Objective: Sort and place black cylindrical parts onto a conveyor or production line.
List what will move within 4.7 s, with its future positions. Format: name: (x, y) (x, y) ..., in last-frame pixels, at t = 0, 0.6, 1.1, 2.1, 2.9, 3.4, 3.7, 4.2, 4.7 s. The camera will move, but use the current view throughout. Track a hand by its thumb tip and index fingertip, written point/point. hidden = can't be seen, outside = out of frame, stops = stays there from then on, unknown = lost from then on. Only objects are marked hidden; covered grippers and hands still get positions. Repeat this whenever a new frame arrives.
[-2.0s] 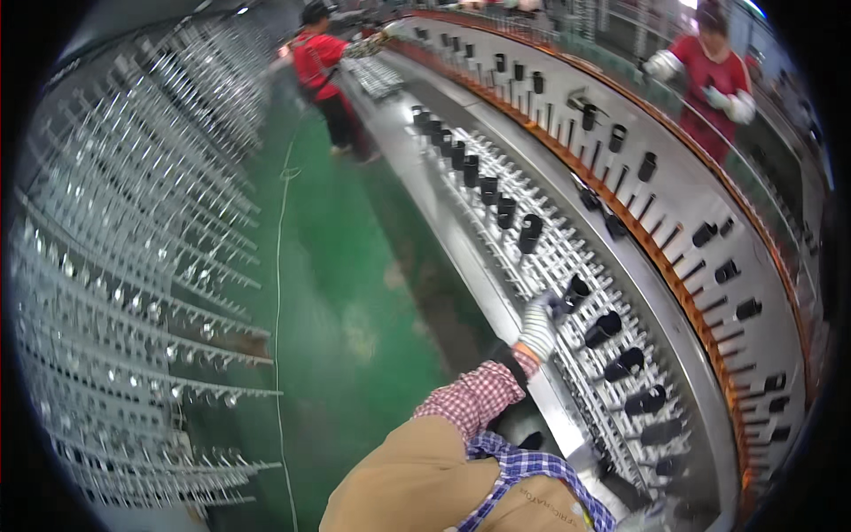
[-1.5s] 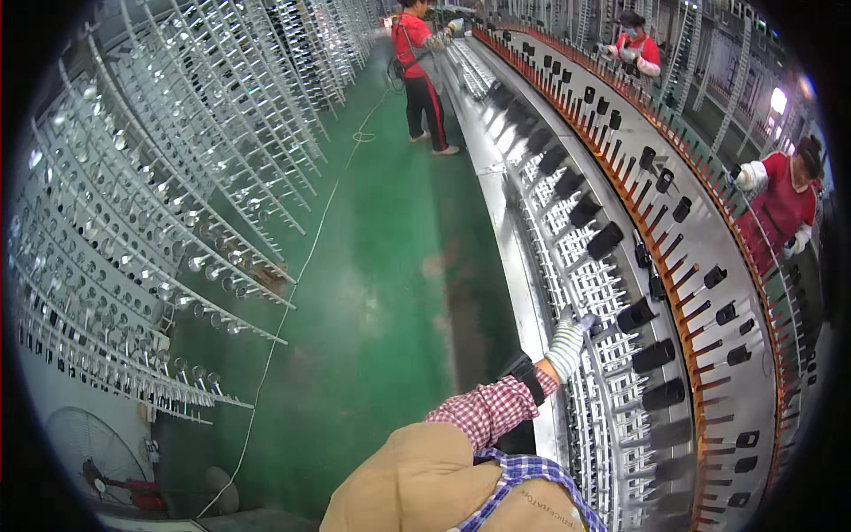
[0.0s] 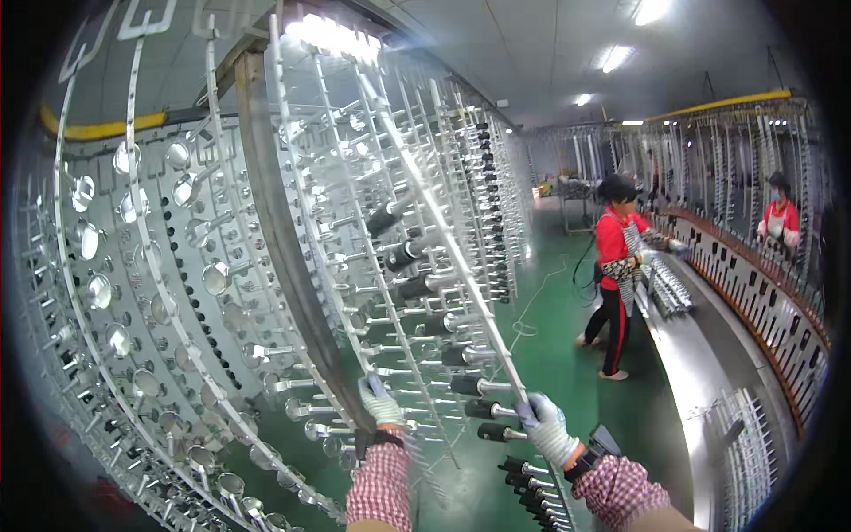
long metal peg rack: (492, 332) (367, 260) (379, 297) hidden hidden hidden hidden hidden hidden
long metal peg rack: (332, 299) (172, 319) (224, 328) hidden (737, 498) hidden hidden hidden hidden
left hand: (370, 376)/(377, 376) (337, 504)/(361, 507) (450, 484)/(464, 485) (706, 466)/(709, 456) (737, 483)/(738, 480) unknown
right hand: (522, 408)/(523, 403) (358, 242)/(364, 241) (378, 298)/(381, 289) unknown

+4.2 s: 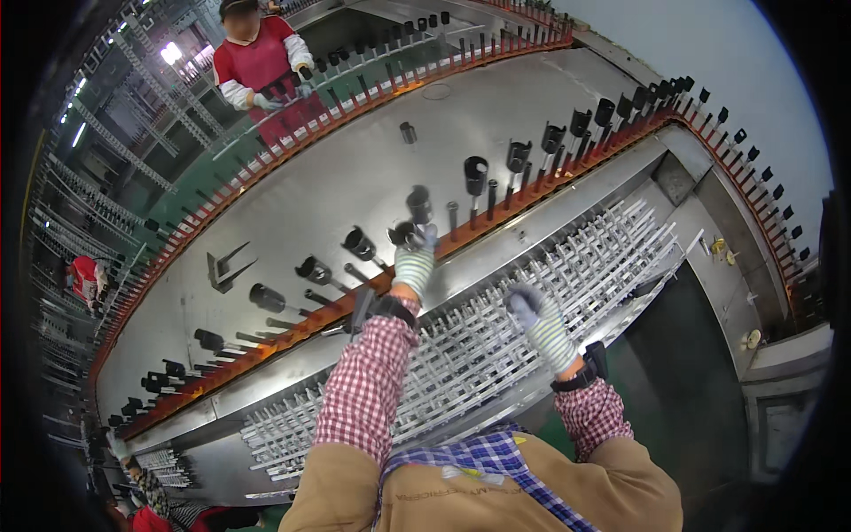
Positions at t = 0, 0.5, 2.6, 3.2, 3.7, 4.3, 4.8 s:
long metal peg rack: (525, 379) (525, 379) (479, 424) (502, 413) (467, 433) (434, 424) (448, 429)
black cylindrical part: (403, 235) (377, 410) (269, 479) hidden hidden (291, 453) (286, 456)
black cylindrical part: (419, 205) (387, 376) (245, 488) hidden hidden (259, 467) (256, 473)
black cylindrical part: hidden (547, 145) (297, 475) hidden hidden (329, 437) (320, 438)
black cylindrical part: hidden hidden hidden (606, 189) (616, 166) (391, 464) (413, 407)
black cylindrical part: hidden hidden hidden hidden (587, 153) (366, 430) (361, 425)
left hand: (437, 229)/(422, 224) (405, 383)/(412, 365) (295, 472)/(293, 468) (313, 476)/(298, 485) (329, 476)/(322, 473) (348, 440)/(338, 442) (337, 439)/(335, 442)
right hand: (516, 302)/(512, 288) (558, 151)/(558, 154) (501, 222)/(518, 212) (573, 164)/(570, 171) (578, 152)/(572, 150) (374, 435)/(367, 443) (413, 441)/(413, 419)

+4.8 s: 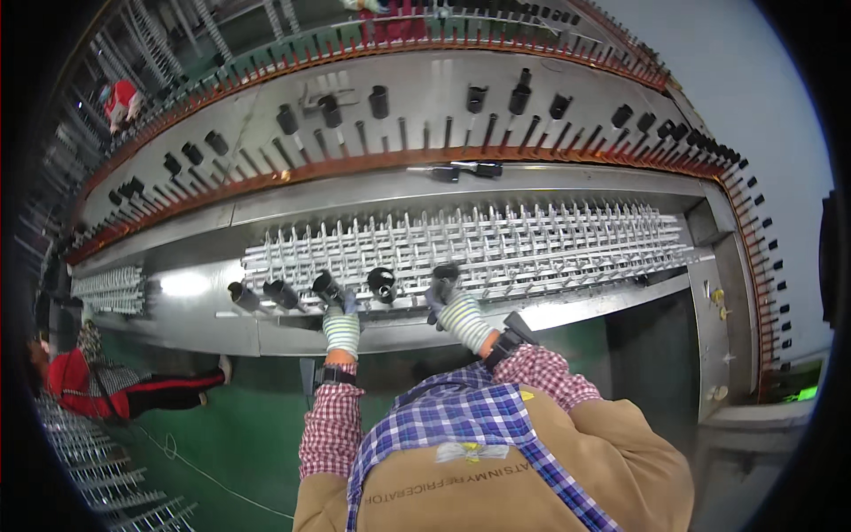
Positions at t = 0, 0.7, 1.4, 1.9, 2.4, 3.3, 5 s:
long metal peg rack: (485, 301) (529, 301) (536, 327) (523, 296) (497, 291) (545, 296) (518, 286)
black cylindrical part: (281, 294) (266, 301) (276, 300) (285, 298) (274, 293) (281, 284) (295, 270)
black cylindrical part: (243, 297) (241, 297) (250, 294) (259, 292) (245, 290) (259, 279) (275, 266)
black cylindrical part: (327, 286) (293, 302) (304, 303) (313, 303) (309, 293) (301, 289) (319, 273)
black cylindrical part: (444, 278) (366, 309) (376, 312) (385, 314) (399, 289) (357, 298) (384, 279)
black cylindrical part: (382, 282) (327, 305) (339, 308) (350, 310) (351, 291) (326, 294) (349, 275)
black cylindrical part: hidden hidden (668, 161) (606, 221) (487, 313) (426, 305) (473, 278)
black cylindrical part: hidden hidden hidden (594, 191) (471, 278) (389, 303) (427, 280)
left hand: (352, 289)/(339, 299) (332, 325)/(302, 326) (389, 328)/(352, 337) (421, 298)/(424, 311) (429, 302)/(415, 298) (394, 310)/(375, 304) (495, 285)/(476, 290)
right hand: (431, 316)/(437, 293) (604, 168)/(607, 171) (659, 153)/(658, 158) (593, 202)/(578, 207) (489, 284)/(474, 287) (638, 180)/(636, 180) (555, 270)/(541, 280)

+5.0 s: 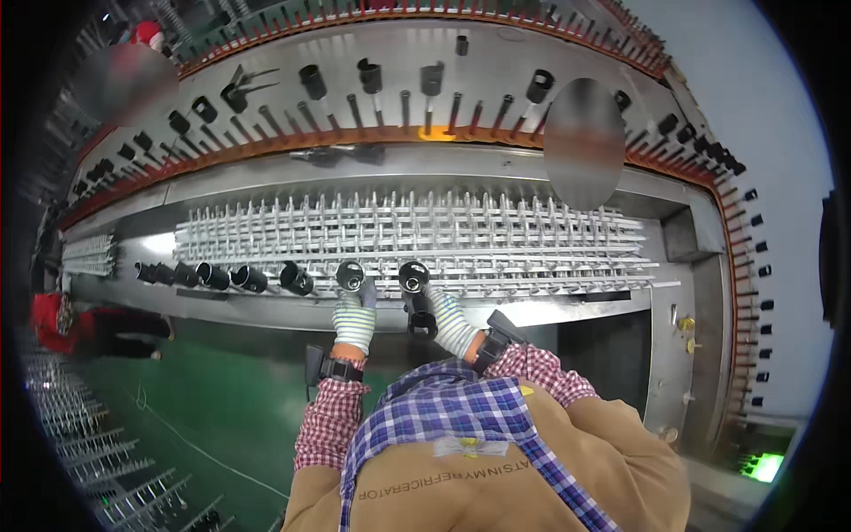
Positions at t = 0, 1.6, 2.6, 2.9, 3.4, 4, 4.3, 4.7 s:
long metal peg rack: (386, 295) (445, 318) (447, 307) (431, 314) (547, 243) (547, 243) (547, 243) (531, 256)
black cylindrical part: (414, 277) hidden hidden (344, 300) (528, 209) (524, 218) (522, 221) (519, 227)
black cylindrical part: (422, 323) hidden (405, 296) (381, 314) (543, 232) (539, 238) (537, 240) (534, 245)
black cylindrical part: hidden (712, 199) (679, 175) (648, 173) (657, 209) (684, 206) (658, 184) (669, 225)
black cylindrical part: hidden hidden hidden hidden hidden (588, 79) (567, 180) (469, 313)
black cylindrical part: hidden hidden hidden hidden hidden hidden (675, 166) (669, 194)
left hand: (372, 288)/(358, 289) (377, 295)/(362, 289) (408, 295)/(394, 282) (378, 295)/(368, 287) (597, 212)/(593, 201) (598, 105)/(591, 113) (588, 186)/(581, 197) (491, 272)/(476, 265)
right hand: (429, 280)/(413, 291) (710, 184)/(707, 183) (663, 166)/(663, 168) (648, 161)/(649, 160) (650, 188)/(638, 192) (687, 190)/(682, 187) (670, 176)/(666, 171) (650, 201)/(638, 198)

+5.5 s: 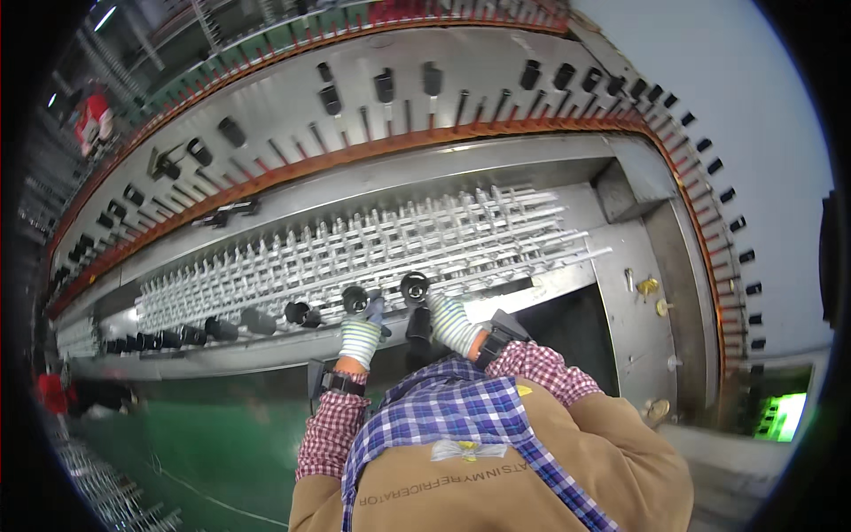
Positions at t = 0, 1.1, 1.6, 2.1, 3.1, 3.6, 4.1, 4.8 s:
long metal peg rack: (339, 315) (354, 321) (352, 323) (359, 291) (270, 292) (212, 346) (211, 425) hidden
black cylindrical part: (420, 329) (388, 333) (380, 352) (413, 314) hidden hidden hidden hidden
black cylindrical part: (355, 299) (304, 340) (304, 323) (305, 306) hidden hidden hidden hidden
black cylindrical part: (415, 286) (344, 337) (333, 347) (354, 310) hidden hidden hidden hidden
black cylindrical part: hidden (537, 82) (640, 134) (538, 319) hidden hidden hidden hidden
black cylindrical part: hidden hidden (639, 114) (522, 271) hidden hidden hidden hidden
left hand: (382, 303)/(378, 298) (334, 316)/(326, 308) (331, 325)/(323, 311) (340, 294)/(336, 288) (232, 294)/(243, 287) (215, 324)/(219, 313) (236, 412)/(234, 402) (256, 518)/(254, 508)
right hand: (419, 307)/(419, 300) (534, 102)/(535, 108) (630, 130)/(632, 130) (517, 287)/(509, 290) (534, 326)/(540, 320) (509, 215)/(511, 205) (216, 409)/(206, 408) (130, 529)/(129, 527)

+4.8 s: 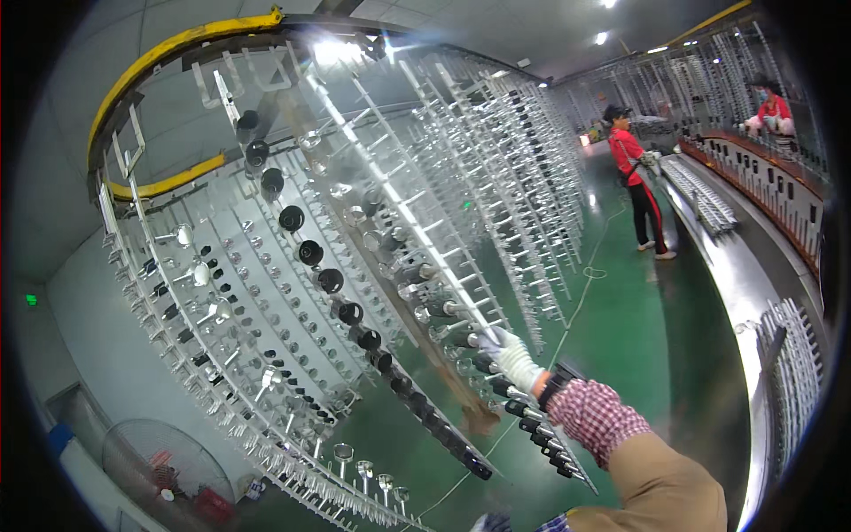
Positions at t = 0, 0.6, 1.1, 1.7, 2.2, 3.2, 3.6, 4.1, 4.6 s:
long metal peg rack: (472, 313) (384, 276) (408, 279) hidden hidden hidden hidden hidden hidden
long metal peg rack: hidden hidden hidden (466, 243) (498, 221) hidden hidden hidden hidden
left hand: (489, 512)/(503, 510) (512, 498)/(519, 496) (538, 416)/(541, 418) (495, 249)/(491, 250) (540, 236)/(543, 229) (765, 292)/(772, 288) (791, 324)/(797, 328) (791, 372)/(791, 374) (790, 369)/(803, 371)
right hand: (480, 340)/(479, 333) (375, 267)/(374, 270) (474, 301)/(465, 291) (656, 307)/(656, 314) (593, 222)/(598, 211) unknown

